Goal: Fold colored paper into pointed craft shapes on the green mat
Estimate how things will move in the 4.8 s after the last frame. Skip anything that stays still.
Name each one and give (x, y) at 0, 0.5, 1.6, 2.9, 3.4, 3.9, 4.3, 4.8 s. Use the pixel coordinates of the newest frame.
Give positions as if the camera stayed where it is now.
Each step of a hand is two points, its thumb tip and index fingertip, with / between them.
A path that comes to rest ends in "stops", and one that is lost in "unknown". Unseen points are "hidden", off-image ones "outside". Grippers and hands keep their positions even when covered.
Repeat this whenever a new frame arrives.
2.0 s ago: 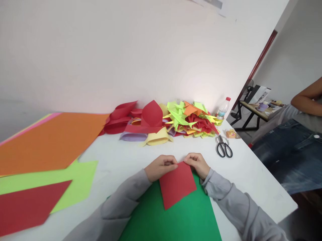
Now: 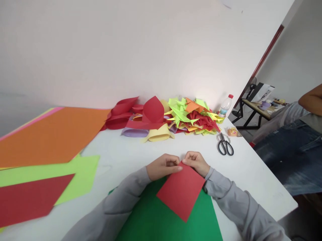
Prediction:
small folded red paper: (181, 191) (177, 158) (175, 160) (178, 162) (176, 166) (176, 168) (183, 159) (187, 154)
left hand: (183, 167)/(173, 171) (175, 149)/(172, 149) (174, 148)/(172, 152) (184, 157)/(182, 160) (179, 150)/(174, 153) (177, 146)/(171, 153) (179, 149)/(174, 156) (180, 151)/(177, 156)
right hand: (184, 160)/(187, 162) (186, 155)/(186, 155) (188, 155)/(180, 153) (184, 158)/(180, 159) (186, 156)/(183, 158) (188, 151)/(185, 155) (193, 147)/(190, 151) (198, 144)/(194, 147)

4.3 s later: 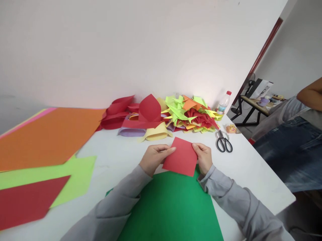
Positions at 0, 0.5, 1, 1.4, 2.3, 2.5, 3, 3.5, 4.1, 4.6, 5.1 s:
small folded red paper: (181, 157) (185, 153) (186, 150) (180, 142) (180, 146) (178, 146) (185, 176) (178, 180) (171, 169) stops
left hand: (177, 148)/(172, 154) (178, 150)/(175, 154) (176, 150)/(175, 151) (169, 143)/(167, 144) (170, 149)/(164, 153) (170, 145)/(166, 151) (171, 164)/(173, 168) (169, 174)/(160, 189) (159, 167)/(151, 155) (165, 192)/(177, 187) (165, 197)/(174, 195)
right hand: (191, 145)/(188, 149) (196, 142)/(193, 145) (197, 141)/(193, 144) (188, 148)/(186, 149) (189, 149)/(187, 148) (192, 150)/(189, 152) (195, 172)/(189, 169) (195, 161)/(191, 157) (184, 186)/(180, 186) (185, 176)/(189, 180) (187, 169)/(190, 167)

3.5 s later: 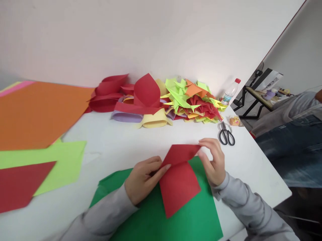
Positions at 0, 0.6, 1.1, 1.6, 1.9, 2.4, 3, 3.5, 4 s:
small folded red paper: (179, 174) (171, 160) (172, 161) (171, 161) (171, 161) (171, 161) (174, 161) stops
left hand: (169, 166)/(159, 181) (158, 157)/(149, 144) (164, 184)/(176, 179) (163, 189)/(173, 186) (163, 191)/(170, 187) (172, 194)/(176, 180) (170, 195)/(175, 184) (170, 194)/(176, 183) (172, 193)/(176, 183)
right hand: (199, 156)/(195, 151) (185, 179)/(180, 178) (186, 169)/(189, 172) (187, 160)/(191, 159) (185, 159)/(188, 158) (189, 158)/(186, 157) (192, 161)/(189, 159) stops

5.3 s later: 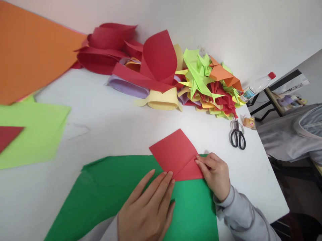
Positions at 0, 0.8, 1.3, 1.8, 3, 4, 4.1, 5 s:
left hand: (176, 195)/(177, 183) (171, 193)/(174, 194) (178, 193)/(184, 178) (182, 195)/(187, 179) (180, 195)/(185, 178) (179, 197)/(185, 179) (178, 196)/(186, 179) (186, 205)/(188, 181)
right hand: (198, 160)/(195, 159) (198, 160)/(195, 160) (198, 159)/(195, 159) (190, 169)/(196, 158) (213, 178)/(211, 163) (218, 173)/(223, 159) (221, 175)/(224, 160) (188, 194)/(188, 180)

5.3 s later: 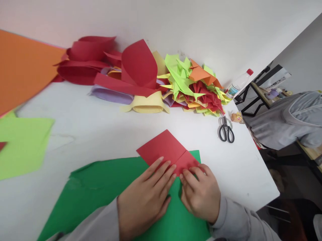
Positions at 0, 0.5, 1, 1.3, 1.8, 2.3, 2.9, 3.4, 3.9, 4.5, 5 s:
small folded red paper: (170, 153) (170, 154) (169, 154) (169, 152) (163, 150) (153, 144) (159, 148) (155, 149) (149, 152) (144, 152) (155, 148)
left hand: (174, 193)/(177, 176) (169, 190)/(177, 178) (168, 178)/(174, 177) (175, 177)/(174, 174) (165, 178)/(171, 171) (146, 168)/(154, 162) (128, 170)/(143, 161) (135, 177)/(149, 166) (157, 190)/(169, 178) (154, 179)/(161, 174) (151, 173)/(156, 171)
right hand: (183, 185)/(179, 181) (196, 185)/(188, 178) (191, 181)/(187, 173) (181, 177)/(178, 173) (179, 171)/(176, 168) (193, 158)/(189, 157) (203, 159)/(200, 160) (195, 161)/(212, 149) (175, 178)/(168, 174) (189, 164)/(181, 162) (200, 155)/(192, 153)

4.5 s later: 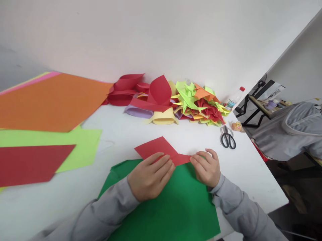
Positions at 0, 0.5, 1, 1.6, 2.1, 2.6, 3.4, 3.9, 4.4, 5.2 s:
small folded red paper: (163, 151) (171, 148) (178, 148) (171, 149) (171, 151) (177, 152) (178, 150) (167, 151) (171, 150) (178, 149)
left hand: (171, 171)/(175, 169) (169, 166)/(172, 166) (165, 164)/(169, 163) (175, 184)/(184, 176) (175, 171)/(179, 167) (173, 168)/(176, 165) (167, 160)/(170, 159) (176, 174)/(183, 167) (174, 169)/(180, 164) (166, 160)/(170, 159)
right hand: (196, 162)/(190, 161) (205, 155)/(198, 154) (204, 158)/(205, 159) (188, 175)/(184, 175) (188, 173)/(185, 171) (193, 170)/(186, 169) (199, 164)/(193, 162) (192, 173)/(185, 172) (194, 170)/(188, 169) (198, 163)/(196, 162)

